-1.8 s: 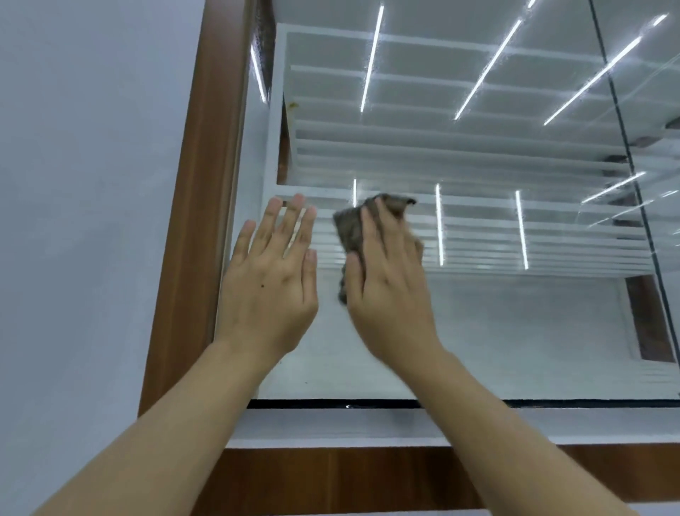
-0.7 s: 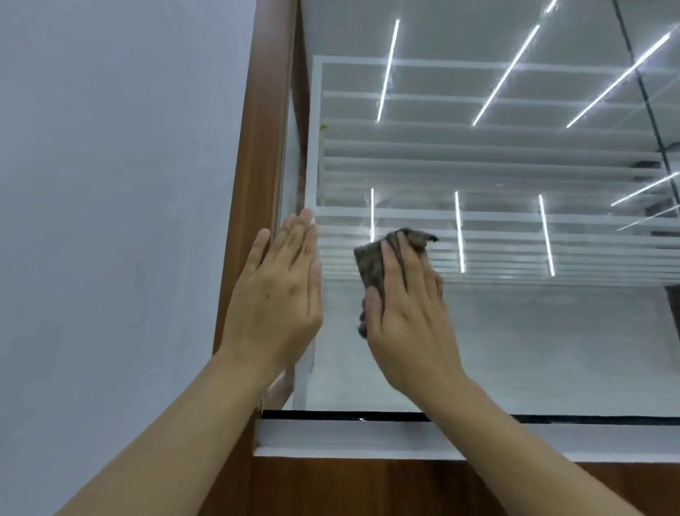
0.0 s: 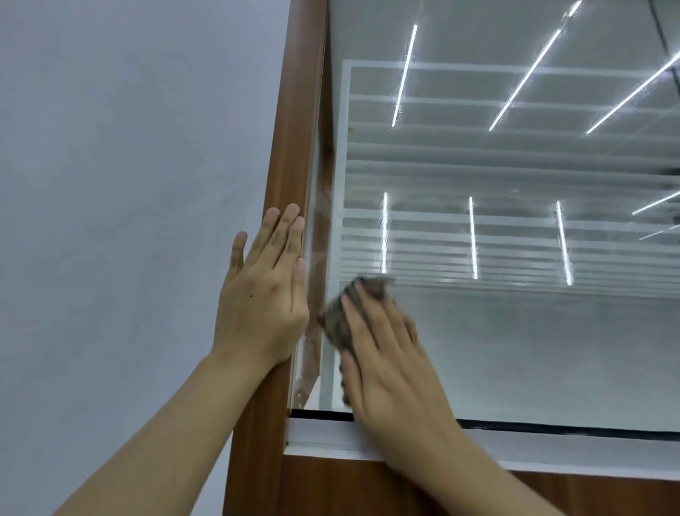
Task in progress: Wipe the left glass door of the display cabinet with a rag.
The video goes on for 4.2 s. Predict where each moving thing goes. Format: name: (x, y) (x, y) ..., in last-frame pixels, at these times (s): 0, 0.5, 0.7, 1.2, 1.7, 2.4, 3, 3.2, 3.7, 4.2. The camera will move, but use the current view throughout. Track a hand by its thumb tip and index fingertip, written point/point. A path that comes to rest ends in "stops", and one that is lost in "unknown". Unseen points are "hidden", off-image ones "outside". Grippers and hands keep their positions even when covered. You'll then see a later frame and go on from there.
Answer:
gray-brown rag: (351, 314) (321, 245) (316, 274) (311, 398) (337, 413) (495, 420) (585, 418) (635, 417) outside outside
left hand: (296, 260)/(295, 214) (284, 264)/(288, 220) (283, 263)/(286, 219) (284, 277)/(281, 232) (292, 285)/(281, 238) (411, 302)/(397, 252) (554, 297)/(526, 251) (613, 299)/(581, 254) outside/(656, 268) outside/(660, 276)
right hand: (349, 348)/(352, 293) (324, 278)/(318, 237) (321, 311)/(310, 269) (333, 410)/(300, 391) (363, 430)/(327, 417) (518, 441)/(485, 418) (608, 434)/(574, 413) (658, 432)/(624, 411) outside outside

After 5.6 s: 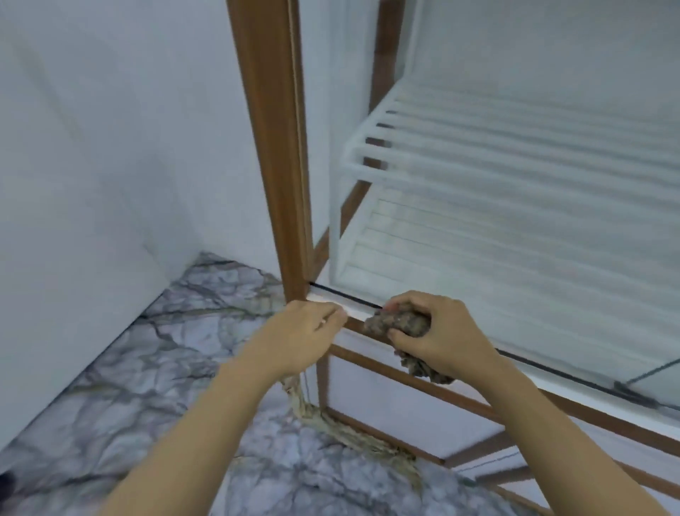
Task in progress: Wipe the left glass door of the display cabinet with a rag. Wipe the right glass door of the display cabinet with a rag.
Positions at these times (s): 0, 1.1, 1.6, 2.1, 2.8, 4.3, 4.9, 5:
gray-brown rag: (407, 335) (201, 247) (262, 164) (263, 13) outside outside outside outside
left hand: (343, 307)/(333, 335) (167, 192)/(182, 209) (273, 115)/(283, 141) outside outside outside outside outside
right hand: (393, 332)/(382, 314) (186, 240)/(191, 233) (255, 158)/(262, 149) (269, 6)/outside outside outside outside outside

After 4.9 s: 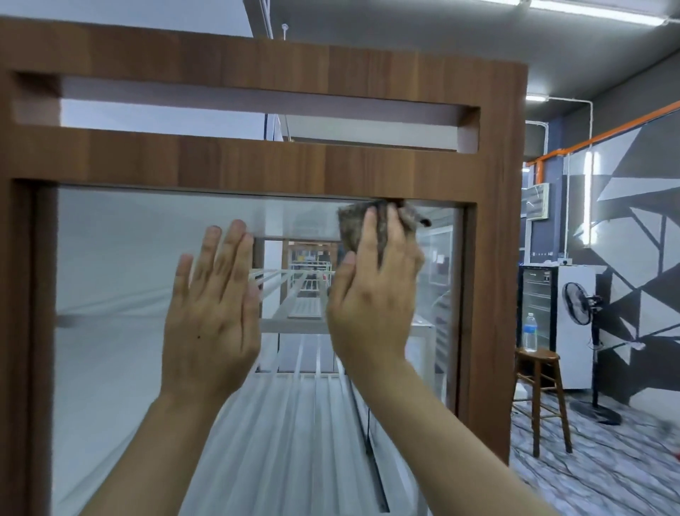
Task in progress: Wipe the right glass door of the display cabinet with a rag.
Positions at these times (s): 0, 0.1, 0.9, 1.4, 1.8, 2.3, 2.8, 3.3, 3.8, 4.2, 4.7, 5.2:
gray-brown rag: (374, 231) (319, 292) (321, 266) (305, 303) (255, 293) (258, 314) (266, 285) (228, 242) (203, 229) (207, 222) (152, 276) (133, 266)
left hand: (246, 282)/(239, 230) (244, 285)/(238, 232) (242, 282)/(238, 231) (233, 284)/(230, 232) (153, 292)/(146, 237) (154, 293)/(148, 238) (122, 296)/(119, 242) (99, 300)/(98, 246) (102, 300)/(97, 244) (103, 299)/(93, 243) (68, 292)/(45, 235) (25, 299)/(8, 241)
right hand: (356, 256)/(378, 220) (316, 322)/(325, 276) (308, 298)/(324, 252) (299, 333)/(307, 285) (254, 324)/(260, 276) (255, 339)/(262, 293) (260, 308)/(274, 264) (219, 269)/(235, 225) (195, 259)/(209, 216) (193, 248)/(216, 208) (149, 308)/(152, 258) (134, 297)/(130, 254)

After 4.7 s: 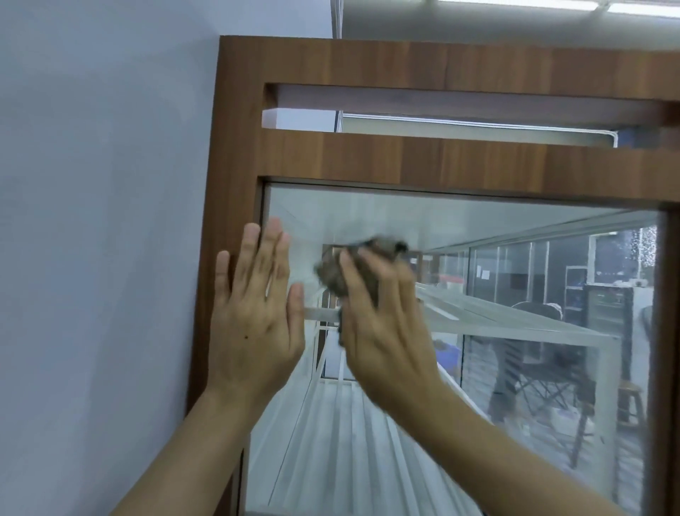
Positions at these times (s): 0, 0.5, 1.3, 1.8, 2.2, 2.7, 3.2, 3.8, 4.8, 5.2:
gray-brown rag: (356, 271) (337, 261) (289, 246) (277, 341) (272, 372) (309, 442) (410, 460) (448, 302) (399, 370) (410, 325)
left hand: (290, 282)/(276, 229) (255, 287)/(245, 234) (240, 287)/(237, 239) (237, 287)/(236, 239) (243, 287)/(233, 238) (253, 291)/(233, 241) (312, 325)/(309, 275) (336, 340)/(325, 286) stops
right hand: (352, 301)/(356, 254) (337, 290)/(333, 250) (293, 274)/(287, 236) (289, 380)/(263, 344) (285, 407)/(264, 368) (337, 472)/(308, 425) (414, 489)/(398, 437) (433, 329)/(444, 285) (393, 405)/(396, 355) (399, 359)/(411, 314)

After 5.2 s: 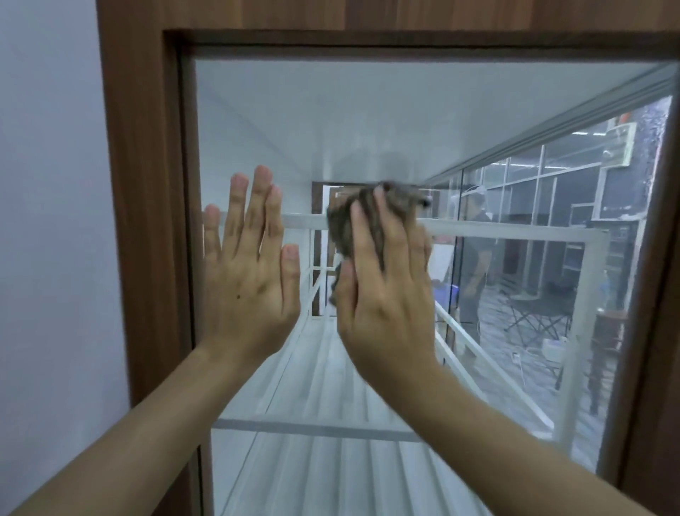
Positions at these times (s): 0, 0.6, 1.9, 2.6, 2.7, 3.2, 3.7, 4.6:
gray-brown rag: (369, 221) (416, 302) (492, 272) (521, 280) (586, 279) (581, 256) (623, 208) (622, 231)
left hand: (282, 241)/(264, 181) (288, 246)/(273, 184) (355, 265)/(337, 203) (442, 256)/(437, 193) (447, 269)/(442, 207) (446, 270)/(441, 210) (446, 269)/(442, 209) (458, 283)/(441, 225)
right hand: (357, 259)/(370, 209) (401, 330)/(407, 276) (479, 300)/(486, 251) (514, 310)/(521, 260) (568, 303)/(577, 255) (556, 281)/(575, 231) (596, 233)/(617, 189) (591, 268)/(613, 216)

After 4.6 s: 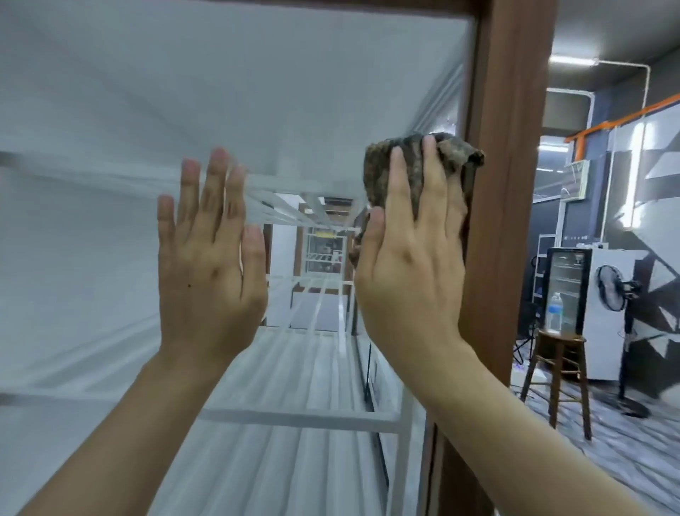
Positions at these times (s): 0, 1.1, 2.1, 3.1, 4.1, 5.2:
gray-brown rag: (411, 176) (392, 381) (373, 292) (263, 374) (255, 405) (335, 312)
left hand: (244, 224)/(226, 161) (269, 417)/(263, 335) (257, 410)/(249, 330) (190, 403)/(187, 325) (118, 390)/(115, 310) (122, 386)/(117, 308)
right hand: (384, 214)/(407, 162) (379, 435)/(399, 341) (354, 333)/(386, 274) (258, 418)/(279, 350) (238, 440)/(257, 377) (309, 348)/(341, 286)

